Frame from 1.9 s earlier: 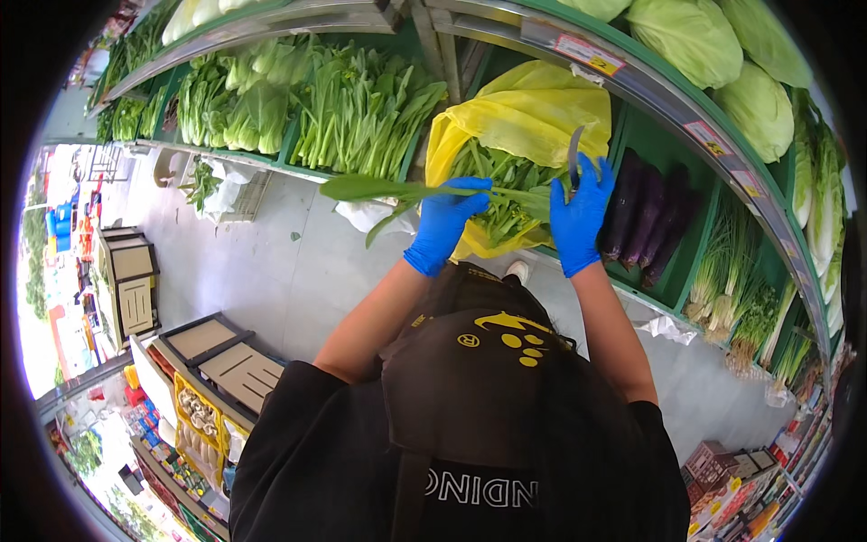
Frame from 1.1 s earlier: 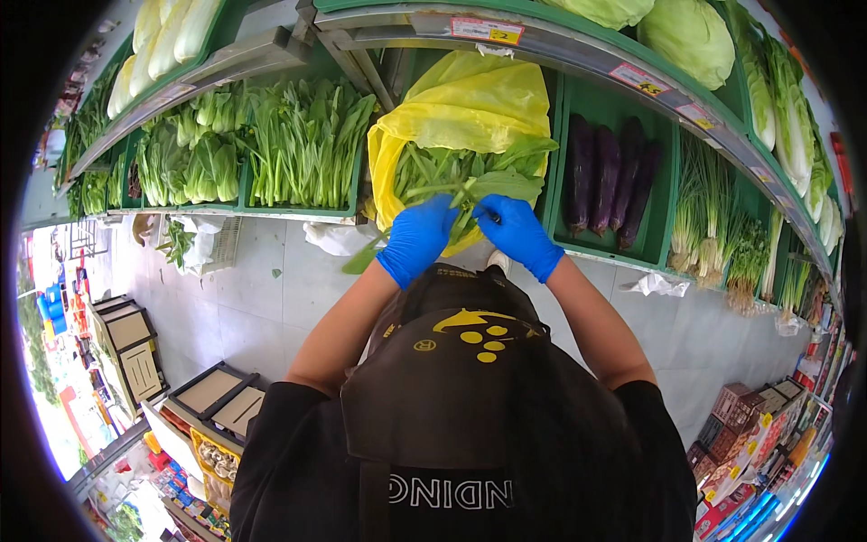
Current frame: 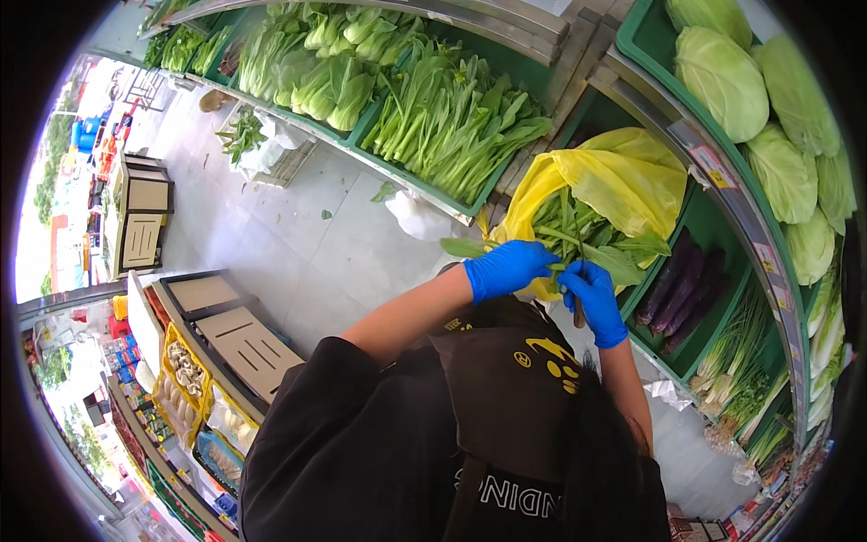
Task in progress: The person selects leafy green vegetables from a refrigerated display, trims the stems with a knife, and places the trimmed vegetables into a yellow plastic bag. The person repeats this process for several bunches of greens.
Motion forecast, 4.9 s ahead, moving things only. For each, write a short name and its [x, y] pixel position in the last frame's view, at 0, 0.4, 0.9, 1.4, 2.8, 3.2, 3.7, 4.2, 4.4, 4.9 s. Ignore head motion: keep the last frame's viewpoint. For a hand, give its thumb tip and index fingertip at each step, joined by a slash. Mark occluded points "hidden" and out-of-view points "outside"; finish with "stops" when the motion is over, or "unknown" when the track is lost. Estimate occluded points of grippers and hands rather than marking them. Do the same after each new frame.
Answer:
curved knife with wooden handle: [580, 278] [593, 294] [586, 339] [599, 345] [618, 288] [604, 286] [589, 236] [596, 236] [598, 236] [604, 236]
yellow plastic bag of greens: [593, 206] [593, 206] [593, 206] [593, 206] [593, 206] [589, 217] [614, 226] [596, 211] [584, 190] [553, 192]
leafy green stalk: [501, 255] [476, 154] [465, 169] [479, 151] hidden hidden hidden hidden hidden hidden
left hand: [545, 276]/[553, 264] [441, 190]/[452, 184] [446, 191]/[437, 153] [456, 163]/[442, 157] [556, 214]/[563, 179] [537, 188]/[529, 189] [585, 204]/[588, 209] [576, 164]/[581, 165] [612, 163]/[614, 153] [497, 159]/[499, 161]
right hand: [569, 273]/[566, 272] [604, 254]/[605, 248] [600, 303]/[600, 297] [605, 306]/[604, 301] [608, 282]/[618, 280] [611, 263]/[607, 266] [573, 235]/[589, 235] [614, 240]/[614, 240] [580, 209]/[588, 216] [590, 231]/[592, 227]

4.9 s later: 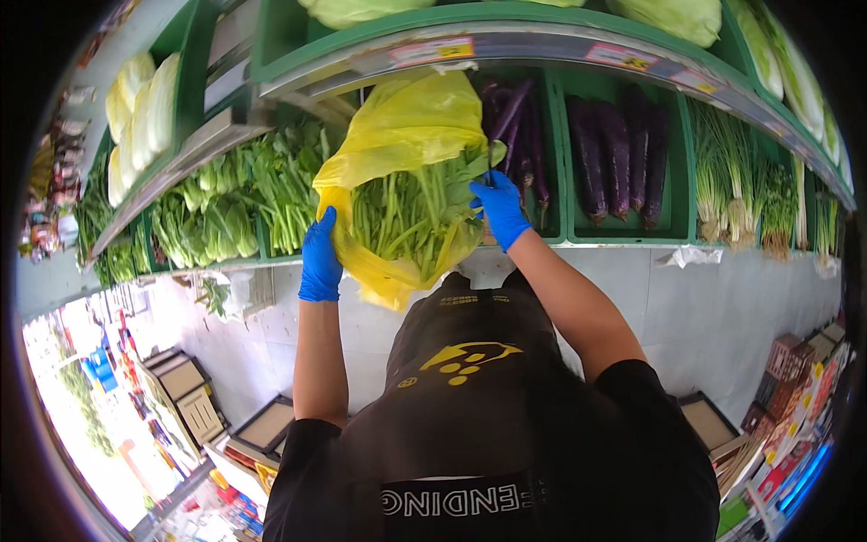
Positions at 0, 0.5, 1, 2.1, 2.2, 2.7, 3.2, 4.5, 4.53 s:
curved knife with wooden handle: [489, 176] [492, 190] [443, 256] [436, 168] [447, 212] [419, 170] [439, 228] hidden hidden
bunch of leafy green stalks: hidden hidden [411, 216] [393, 216] [409, 263] [386, 266] [411, 246] [371, 307] [370, 304]
left hand: [329, 207]/[340, 202] [396, 221]/[394, 217] [420, 251]/[421, 258] [397, 230]/[393, 225] [407, 218]/[407, 214] [399, 232]/[396, 233] [416, 236]/[417, 235] [409, 269]/[406, 263] [405, 268]/[402, 261]
right hand: [470, 184]/[473, 177] [473, 203]/[488, 180] [420, 230]/[423, 237] [426, 186]/[435, 179] [412, 195]/[416, 192] [414, 172]/[422, 159] [441, 240]/[451, 242] [402, 195]/[416, 200] [402, 191]/[414, 198]

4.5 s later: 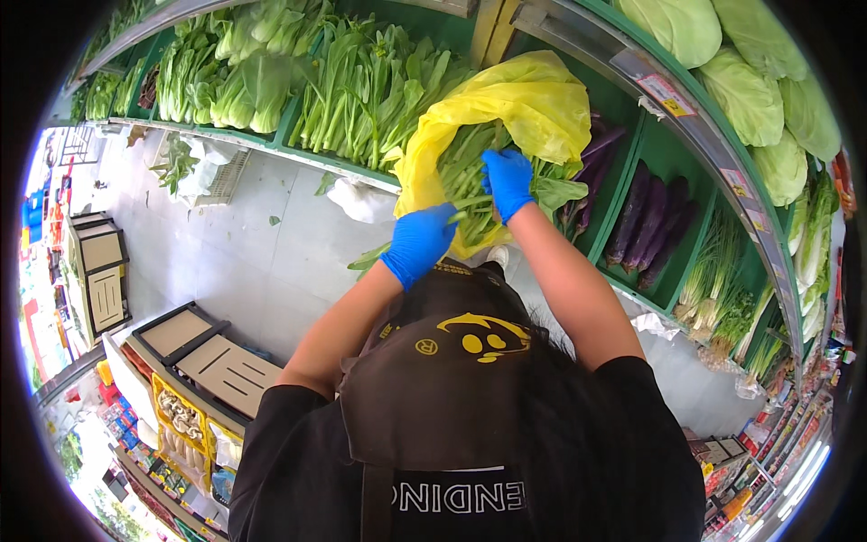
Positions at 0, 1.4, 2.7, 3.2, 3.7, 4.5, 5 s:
curved knife with wooden handle: hidden hidden [678, 212] [553, 208] [515, 205] [513, 209] [491, 189]
bunch of leafy green stalks: [400, 244] [368, 254] [387, 190] [466, 232] [456, 236] [415, 234] [358, 259]
leafy green stalk: hidden hidden [610, 174] [493, 209] [477, 214] hidden hidden
left hand: [458, 224]/[453, 216] [388, 214]/[387, 209] [393, 117]/[409, 111] [537, 185]/[537, 181] [508, 213]/[507, 192] [443, 218]/[448, 204] [388, 225]/[388, 220]
right hand: [483, 152]/[487, 163] [480, 232]/[474, 223] [695, 183]/[680, 175] [551, 184]/[537, 179] [515, 215]/[514, 220] [506, 219]/[499, 219] [482, 200]/[491, 196]

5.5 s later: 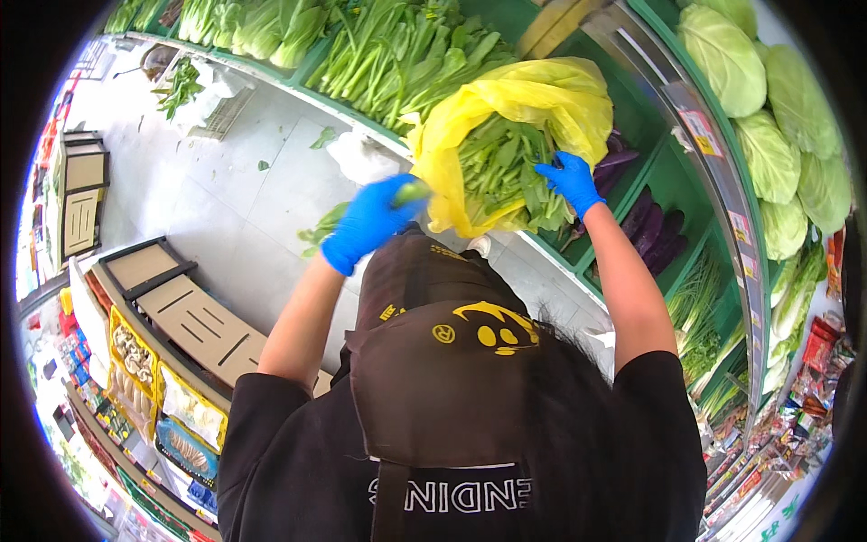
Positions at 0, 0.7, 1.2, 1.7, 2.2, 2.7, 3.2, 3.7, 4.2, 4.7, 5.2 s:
curved knife with wooden handle: [555, 159] [502, 234] [533, 241] [564, 248] [604, 210] [522, 189] [514, 213] [626, 266] [648, 331] [627, 275] [598, 231]
yellow plastic bag of greens: [512, 141] [508, 135] [512, 136] [517, 136] [516, 136] [510, 137] [523, 134] [522, 142] [525, 141] [522, 141] [528, 132]
bunch of leafy green stalks: [355, 217] [354, 201] [352, 209] [372, 184] [373, 191] [367, 213] [419, 200] [401, 174] [409, 177] [395, 175] [479, 189]
large leafy green stalk: hidden hidden hidden hidden hidden hidden [525, 166] [587, 199] [604, 248] [579, 162] [517, 153]
left hand: [426, 204]/[427, 190] [439, 160]/[435, 148] [434, 181]/[428, 170] [458, 174]/[450, 161] [456, 169]/[450, 162] [444, 172]/[442, 159] [496, 202]/[499, 180] [455, 155]/[452, 125] [474, 124]/[465, 110] [451, 122]/[447, 109] [568, 233]/[605, 211]
right hand: [539, 168]/[547, 168] [487, 182]/[481, 178] [457, 158]/[456, 168] [559, 223]/[549, 221] [588, 206]/[588, 204] [510, 191]/[508, 176] [514, 175]/[503, 179] [628, 255]/[593, 245] [641, 331]/[621, 324] [637, 281]/[622, 291] [595, 215]/[582, 237]

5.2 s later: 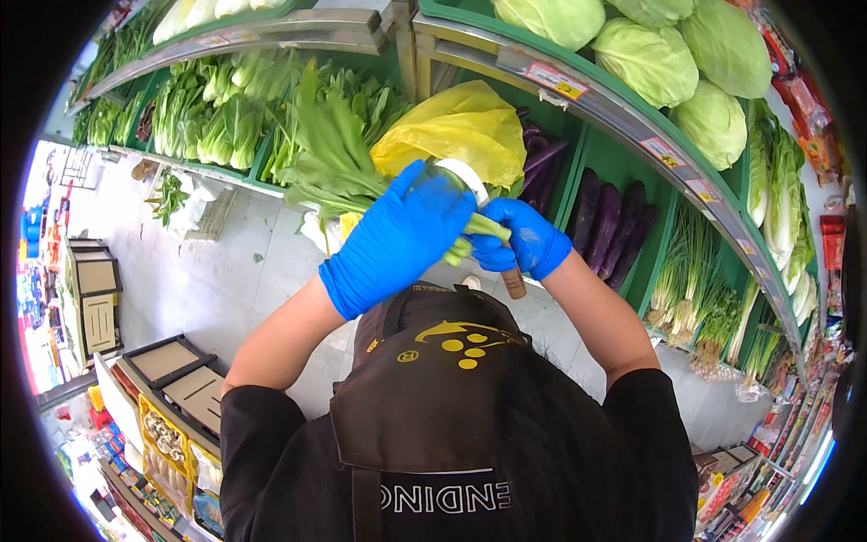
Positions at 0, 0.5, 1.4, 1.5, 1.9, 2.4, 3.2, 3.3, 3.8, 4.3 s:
curved knife with wooden handle: [493, 221] [495, 223] [498, 220] [498, 219] [496, 225] [491, 267] [481, 331] [481, 330] [485, 317] [489, 325]
bunch of leafy green stalks: [373, 224] [384, 205] [396, 227] [401, 226] [406, 236] [266, 228] [345, 136] [332, 132] stops
large leafy green stalk: [379, 183] [408, 171] [412, 214] [417, 216] [419, 227] [268, 227] hidden hidden hidden hidden
left hand: [444, 230]/[470, 198] [453, 234]/[472, 213] [465, 214]/[466, 189] [468, 219]/[471, 197] [464, 223]/[465, 204] [331, 237]/[340, 213] [321, 185]/[336, 178] [315, 179]/[332, 174] [316, 176]/[306, 163] [346, 192]/[335, 194]
right hand: [486, 208]/[476, 232] [484, 208]/[465, 218] [509, 217]/[500, 217] [494, 225]/[490, 227] [492, 230]/[491, 235] [485, 237]/[475, 232] [478, 291]/[469, 283] [475, 289]/[467, 280] [473, 275]/[465, 268] [474, 283]/[467, 276]

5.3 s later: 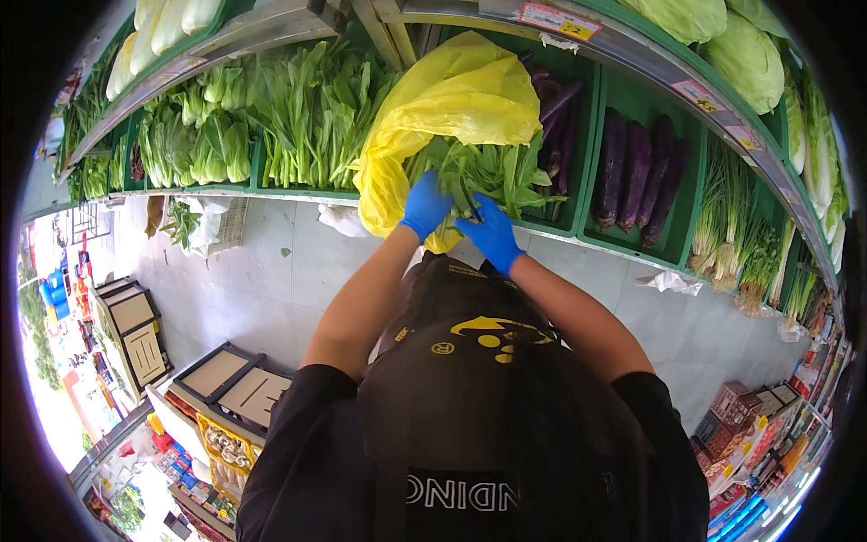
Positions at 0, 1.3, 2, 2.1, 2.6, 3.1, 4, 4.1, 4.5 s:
curved knife with wooden handle: [473, 209] [487, 243] [574, 260] [577, 268] [545, 240] [485, 204] [497, 190] [482, 182] [497, 189]
leafy green stalk: [454, 176] [455, 186] [503, 196] [504, 205] [472, 232] [436, 234] [385, 227] [384, 229] [386, 253]
left hand: [450, 194]/[438, 175] [460, 205]/[461, 211] [449, 189]/[451, 157] [434, 175]/[451, 152] [486, 257]/[507, 207] [471, 208]/[472, 184] [412, 192]/[410, 185] [412, 194]/[403, 192] [428, 216]/[415, 213]
right hand: [463, 217]/[473, 200] [466, 203]/[469, 199] [562, 252]/[535, 249] [566, 265]/[541, 261] [531, 240]/[511, 247] [490, 218]/[490, 212] [494, 196]/[499, 199] [478, 185]/[480, 194] [478, 144]/[461, 171]

